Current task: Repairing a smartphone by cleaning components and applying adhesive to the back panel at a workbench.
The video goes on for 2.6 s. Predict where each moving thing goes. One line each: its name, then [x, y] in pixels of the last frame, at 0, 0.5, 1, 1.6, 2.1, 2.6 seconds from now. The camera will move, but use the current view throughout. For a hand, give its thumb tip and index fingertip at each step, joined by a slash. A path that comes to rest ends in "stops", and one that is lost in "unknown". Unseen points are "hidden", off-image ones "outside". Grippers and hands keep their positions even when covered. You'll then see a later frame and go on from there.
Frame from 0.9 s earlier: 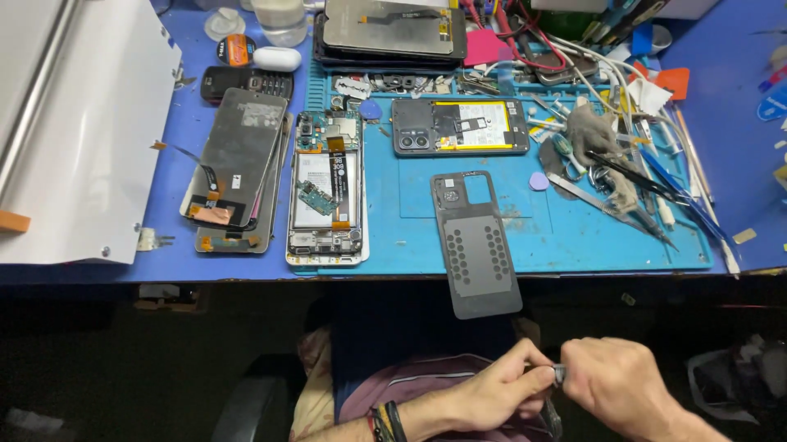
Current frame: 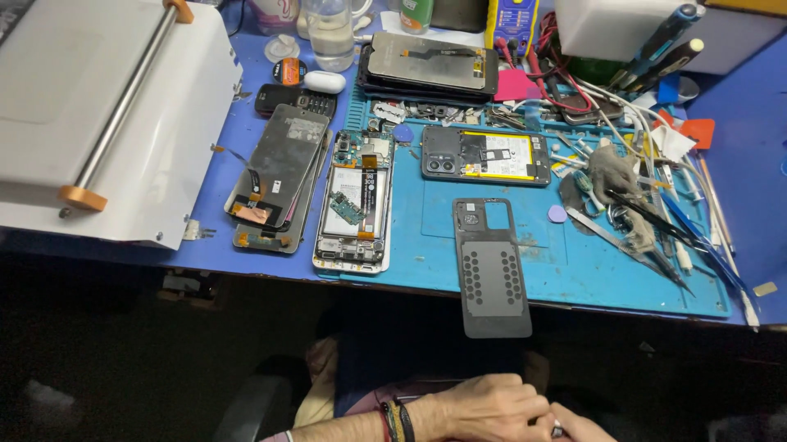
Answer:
small black adhesive bottle: [557, 430] [532, 422] [507, 415] outside outside outside
left hand: [540, 425]/[535, 419] [521, 393]/[509, 402] [482, 426]/[489, 372] [398, 381]/[405, 361] unknown
right hand: [550, 409]/[549, 425] [511, 379]/[526, 391] [540, 407]/[548, 402] outside outside outside

